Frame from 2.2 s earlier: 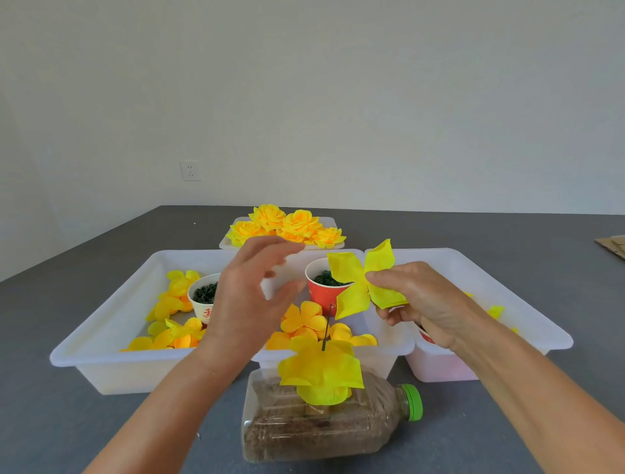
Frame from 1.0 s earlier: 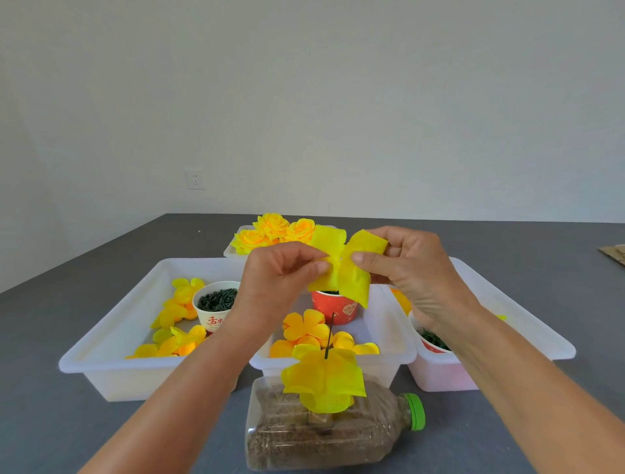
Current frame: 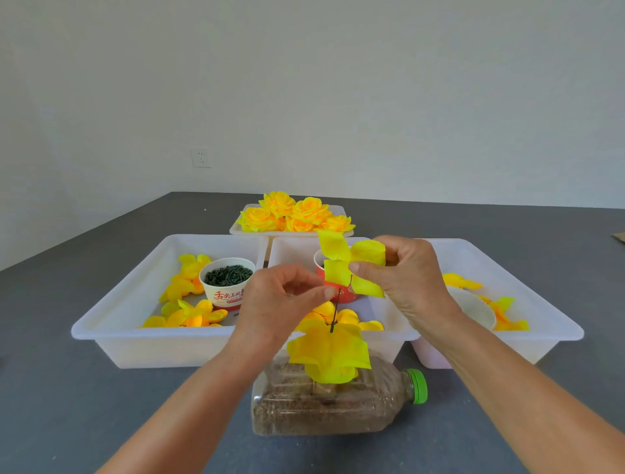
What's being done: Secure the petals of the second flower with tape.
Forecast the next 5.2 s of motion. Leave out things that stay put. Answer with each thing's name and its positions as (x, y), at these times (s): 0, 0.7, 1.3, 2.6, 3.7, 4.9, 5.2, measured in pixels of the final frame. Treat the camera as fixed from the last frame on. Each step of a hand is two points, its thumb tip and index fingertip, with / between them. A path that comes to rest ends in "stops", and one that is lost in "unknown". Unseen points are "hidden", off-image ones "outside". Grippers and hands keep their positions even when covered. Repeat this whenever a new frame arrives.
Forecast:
yellow fabric petal layer: (351, 264) (342, 284) (343, 291) (336, 306) (333, 333) (330, 344) (329, 342)
left hand: (335, 289)/(328, 285) (339, 309)/(340, 312) (339, 312)/(340, 317) (313, 298)/(321, 291) (321, 317)/(327, 323) (312, 327)/(324, 336) (325, 332)/(320, 342)
right hand: (346, 264)/(353, 255) (341, 287)/(338, 273) (343, 297)/(342, 280) (344, 302)/(339, 292) (350, 317)/(342, 325) (349, 333)/(337, 341) (355, 339)/(333, 343)

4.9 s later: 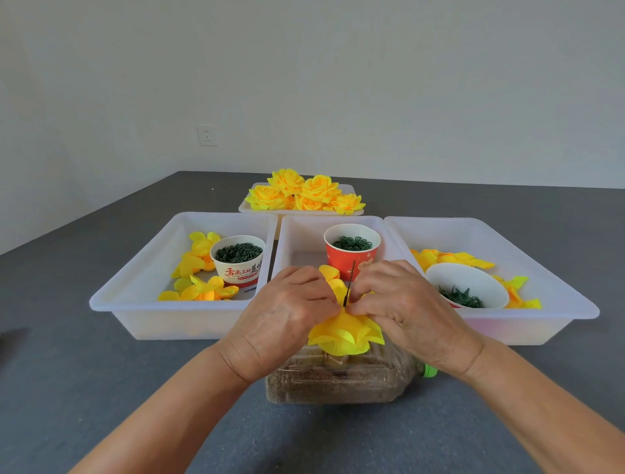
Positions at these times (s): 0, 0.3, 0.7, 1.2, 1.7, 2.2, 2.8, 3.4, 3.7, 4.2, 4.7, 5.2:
yellow fabric petal layer: hidden hidden hidden hidden hidden hidden (441, 213) (366, 235) (365, 235) (356, 215) (363, 204) (344, 209)
left hand: (326, 301)/(337, 310) (339, 305)/(333, 315) (355, 309)/(351, 308) (357, 311)/(348, 315) (359, 309)/(348, 314) (360, 308)/(349, 311) (358, 307)/(348, 314) (332, 239)/(344, 260) (355, 215)/(356, 230) (349, 207)/(349, 204) (328, 198)/(333, 183) (338, 203)/(343, 193)
right hand: (363, 307)/(350, 315) (368, 313)/(347, 317) (369, 319)/(352, 318) (415, 255)/(403, 254) (423, 272)/(431, 263) (433, 258)/(431, 258) (434, 221)/(442, 213) (372, 239)/(370, 229) (370, 238)/(366, 228) (402, 194)/(365, 208) (383, 208)/(379, 198) (383, 189)/(369, 200)

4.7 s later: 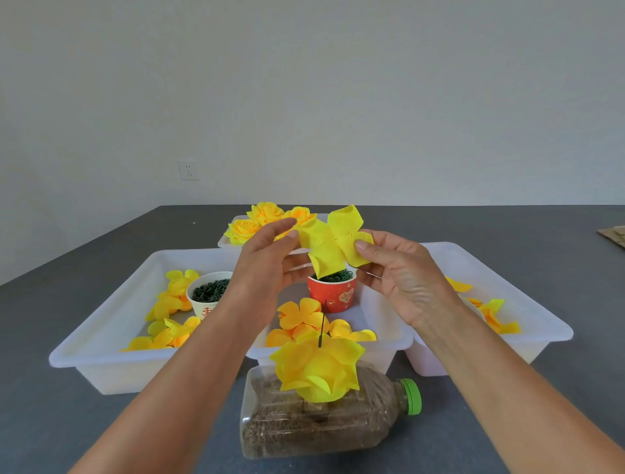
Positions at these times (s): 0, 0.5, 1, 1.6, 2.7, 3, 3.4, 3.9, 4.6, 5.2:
yellow fabric petal layer: (333, 240) (315, 247) (321, 258) (322, 285) (320, 295) (321, 303) (324, 316) (320, 319) (310, 330) (317, 341)
left hand: (299, 236)/(303, 220) (308, 241)/(313, 231) (313, 249)/(322, 246) (314, 290)/(313, 280) (314, 303)/(315, 289) (314, 308)/(316, 289) (316, 312)/(320, 299) (307, 317)/(313, 293) (295, 332)/(309, 290) (301, 347)/(310, 336)
right hand: (352, 244)/(348, 234) (351, 225)/(340, 236) (323, 266)/(326, 247) (325, 289)/(324, 275) (327, 312)/(324, 297) (317, 312)/(327, 303) (325, 323)/(323, 316) (324, 320)/(320, 310) (329, 325)/(317, 318) (334, 343)/(330, 324)

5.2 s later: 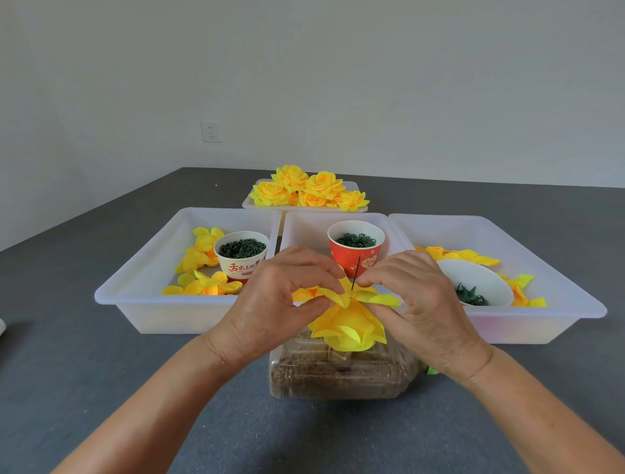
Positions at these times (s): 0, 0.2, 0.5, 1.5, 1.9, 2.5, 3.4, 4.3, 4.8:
yellow fabric petal layer: (350, 294) (349, 295) (349, 296) (352, 304) (351, 300) (349, 313) (350, 304) (348, 315) (352, 314)
left hand: (332, 300)/(343, 290) (329, 301)/(340, 294) (328, 306)/(345, 290) (325, 305)/(339, 302) (335, 292)/(343, 294) (336, 296)/(343, 310) (333, 261)/(334, 283) (350, 306)/(347, 305) (359, 300)/(355, 302)
right hand: (363, 299)/(361, 281) (366, 305)/(364, 289) (370, 309)/(361, 289) (383, 306)/(355, 297) (374, 300)/(356, 296) (382, 299)/(355, 306) (390, 285)/(369, 291) (349, 306)/(344, 306) (349, 304)/(353, 300)

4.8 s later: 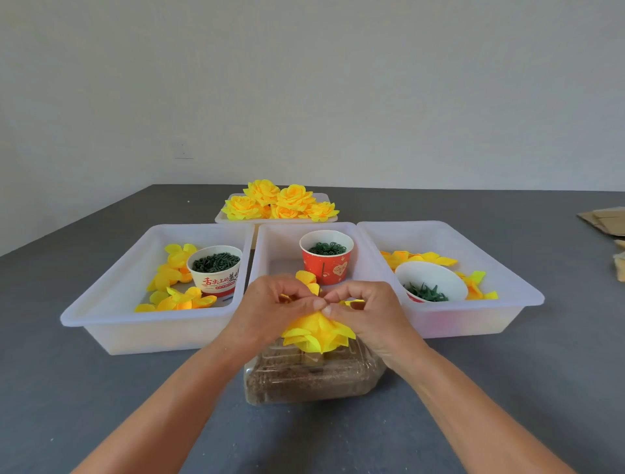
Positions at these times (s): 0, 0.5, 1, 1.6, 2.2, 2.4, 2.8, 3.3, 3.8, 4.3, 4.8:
green star-shaped plastic calyx: hidden hidden hidden (424, 271) (416, 246) (380, 235) (320, 254) (317, 264) (320, 275) (316, 292) (315, 300)
left hand: (327, 303)/(323, 305) (326, 306)/(321, 310) (327, 307)/(320, 310) (326, 305)/(320, 312) (327, 305)/(319, 311) (327, 304)/(320, 311) (327, 305)/(320, 309) (326, 304)/(320, 310) (326, 306)/(319, 310) (318, 308)/(320, 302) (319, 307)/(316, 291)
right hand: (318, 308)/(321, 303) (429, 279)/(433, 278) (423, 287)/(430, 291) (429, 277)/(426, 272) (415, 250)/(417, 241) (385, 242)/(379, 229) (326, 262)/(319, 246) (320, 271)/(314, 258) (326, 276)/(316, 266) (318, 294)/(317, 284) (313, 296)/(313, 297)

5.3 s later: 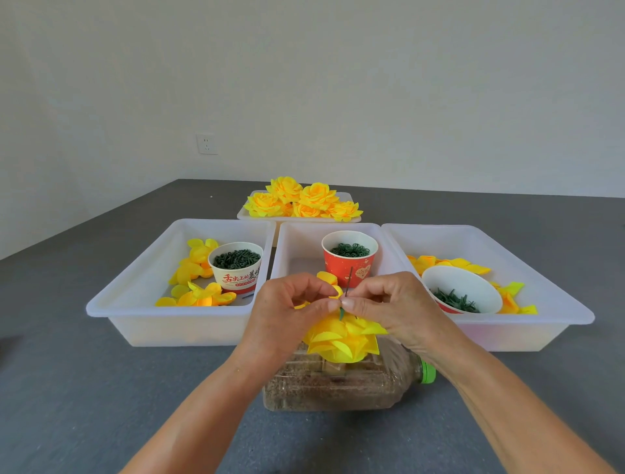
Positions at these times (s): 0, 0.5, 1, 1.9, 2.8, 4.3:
green star-shaped plastic calyx: (341, 306) (342, 308) (342, 309) (345, 315) (340, 318) (339, 319)
left hand: (338, 302)/(339, 296) (333, 303)/(341, 301) (343, 302)/(345, 295) (345, 306)/(343, 302) (345, 318)/(336, 316) (336, 313)/(340, 307)
right hand: (336, 302)/(337, 305) (342, 305)/(338, 302) (339, 309)/(341, 306) (341, 312)/(339, 308) (335, 317)/(341, 318) (335, 315)/(340, 321)

